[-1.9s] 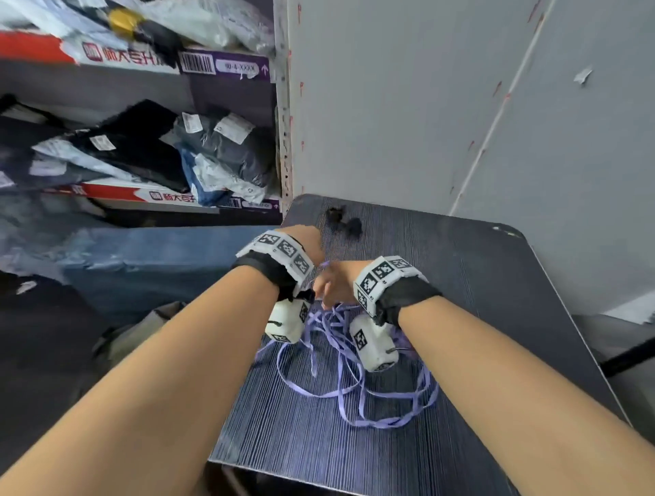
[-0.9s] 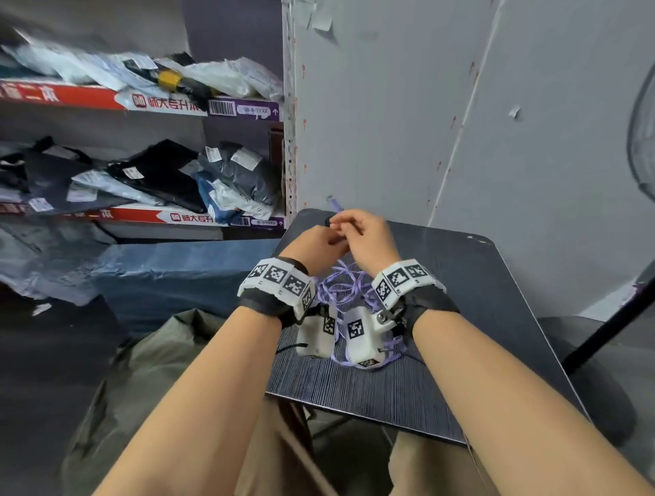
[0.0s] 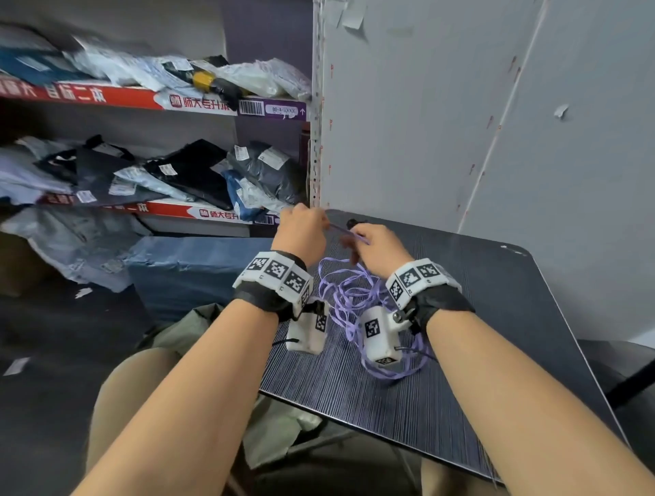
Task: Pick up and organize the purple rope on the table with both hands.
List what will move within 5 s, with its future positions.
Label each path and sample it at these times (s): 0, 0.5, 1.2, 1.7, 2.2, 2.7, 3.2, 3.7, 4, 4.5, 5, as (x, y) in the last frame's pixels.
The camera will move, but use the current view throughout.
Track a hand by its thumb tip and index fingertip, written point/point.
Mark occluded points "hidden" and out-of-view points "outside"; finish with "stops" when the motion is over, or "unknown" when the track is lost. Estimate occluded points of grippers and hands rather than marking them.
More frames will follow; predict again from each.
purple rope: (353, 299) (354, 274) (401, 253) (368, 249) (359, 251) (369, 247) (349, 252) (364, 272) (366, 273) (364, 256) (372, 247)
left hand: (317, 222)/(325, 221) (304, 209)/(312, 209) (328, 109)/(349, 102) (336, 148)/(343, 157) (320, 174)/(324, 178) (320, 167)/(323, 171) (330, 196)/(339, 188) (340, 225)/(342, 206) (344, 227)/(357, 228) (289, 215)/(303, 215) (325, 201)/(314, 217)
right hand: (345, 235)/(343, 245) (370, 195)/(361, 198) (390, 37)/(384, 55) (376, 150)/(370, 185) (373, 227)/(365, 232) (388, 183)/(381, 184) (371, 259)/(341, 259) (353, 241)/(346, 239) (357, 234)/(366, 231) (391, 263)/(385, 265) (415, 195)/(394, 196)

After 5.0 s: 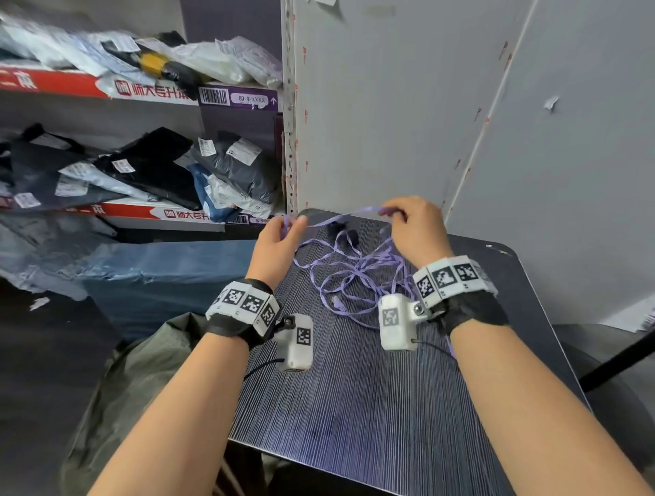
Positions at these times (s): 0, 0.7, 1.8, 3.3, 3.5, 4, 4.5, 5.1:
purple rope: (356, 268) (358, 274) (367, 275) (363, 272) (357, 273) (359, 272) (350, 271) (353, 281)
left hand: (303, 217)/(290, 237) (338, 217)/(335, 236) (351, 202)/(343, 246) (349, 219)/(360, 237) (317, 203)/(335, 213) (296, 192)/(315, 203) (318, 189)/(330, 207) (304, 188)/(305, 197)
right hand: (403, 209)/(380, 209) (383, 240)/(389, 212) (360, 234)/(350, 230) (377, 239)/(361, 232) (382, 259)/(366, 257) (396, 267)/(380, 253) (363, 217)/(349, 214) (358, 267)/(351, 265)

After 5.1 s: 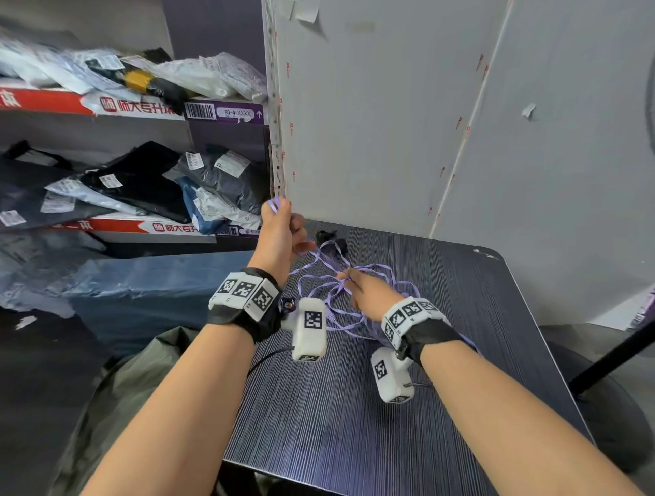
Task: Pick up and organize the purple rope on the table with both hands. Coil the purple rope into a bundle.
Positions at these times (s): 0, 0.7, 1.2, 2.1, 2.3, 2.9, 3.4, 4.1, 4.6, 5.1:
purple rope: (340, 291) (336, 302) (354, 292) (345, 289) (346, 285) (354, 292) (379, 318) (358, 332) (343, 331) (322, 315)
left hand: (287, 201)/(288, 210) (322, 233)/(325, 232) (359, 261)/(334, 279) (288, 197)/(301, 220) (292, 193)/(305, 217) (283, 156)/(302, 185) outside/(300, 7) outside (294, 101)/(309, 144) (300, 167)/(306, 198)
right hand: (344, 277)/(339, 275) (330, 271)/(337, 272) (369, 250)/(362, 247) (397, 271)/(377, 263) (391, 260)/(380, 262) (373, 202)/(371, 214) (402, 39)/(410, 55) outside/(383, 27) (378, 156)/(362, 155) (331, 204)/(313, 213)

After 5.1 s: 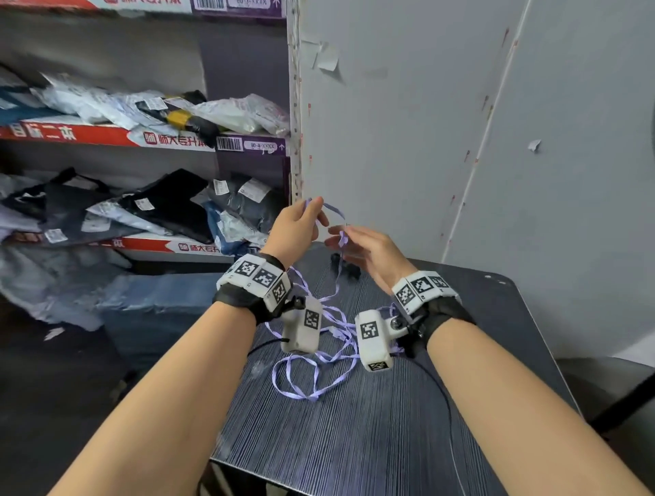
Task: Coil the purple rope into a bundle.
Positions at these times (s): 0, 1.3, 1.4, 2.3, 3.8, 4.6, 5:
purple rope: (336, 332) (344, 333) (346, 333) (352, 341) (363, 351) (355, 340) (356, 341)
left hand: (319, 196)/(323, 224) (301, 211)/(312, 232) (302, 211)/(312, 233) (285, 200)/(296, 218) (345, 195)/(351, 227) (328, 208)/(321, 230) (353, 236)/(343, 246)
right hand: (346, 229)/(330, 238) (380, 258)/(364, 254) (384, 265)/(361, 260) (396, 275)/(400, 287) (367, 222)/(355, 215) (360, 227)/(360, 239) (375, 226)/(368, 239)

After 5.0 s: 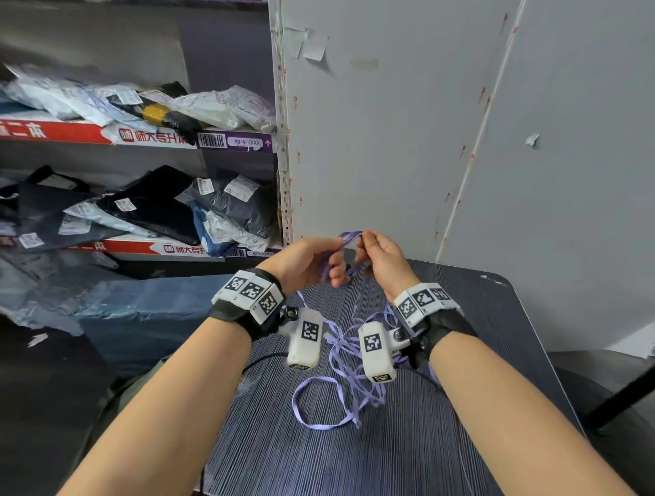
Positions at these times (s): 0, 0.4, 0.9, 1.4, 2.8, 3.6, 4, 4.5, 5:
purple rope: (346, 358) (344, 357) (348, 360) (355, 355) (354, 352) (361, 342) (358, 343) (360, 344) (353, 346)
left hand: (341, 244)/(331, 257) (337, 224)/(337, 250) (349, 236)/(342, 255) (293, 192)/(301, 215) (318, 210)/(323, 217) (353, 241)/(333, 268) (339, 232)/(330, 267) (341, 241)/(330, 268) (344, 258)/(321, 285)
right hand: (365, 232)/(358, 246) (368, 232)/(369, 249) (373, 230)/(373, 245) (371, 266)/(362, 291) (332, 268)/(328, 265) (371, 255)/(354, 255) (344, 268)/(343, 254) (361, 262)/(361, 258) (352, 277)/(349, 278)

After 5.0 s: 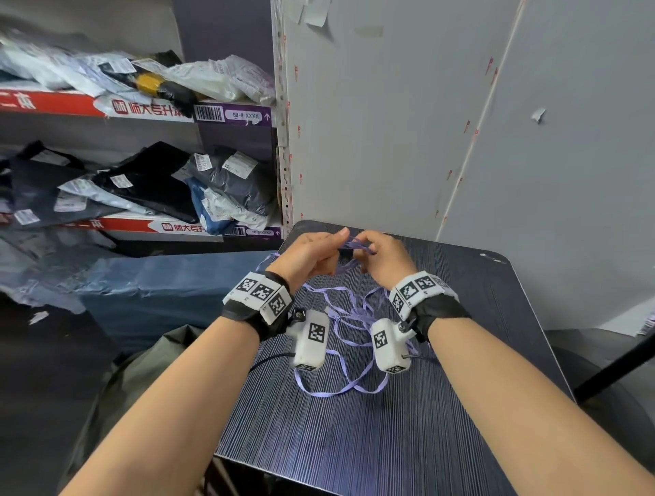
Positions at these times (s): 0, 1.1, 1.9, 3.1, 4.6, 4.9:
purple rope: (355, 317) (354, 310) (379, 309) (400, 299) (361, 313) (358, 320)
left hand: (347, 230)/(324, 256) (333, 228)/(321, 255) (298, 211)/(302, 233) (310, 123)/(320, 156) (321, 84)/(296, 115) (348, 161)/(338, 168)
right hand: (354, 251)/(351, 252) (360, 267)/(348, 277) (386, 262)/(377, 270) (434, 126)/(416, 129) (407, 60)/(394, 89) (354, 106)/(354, 128)

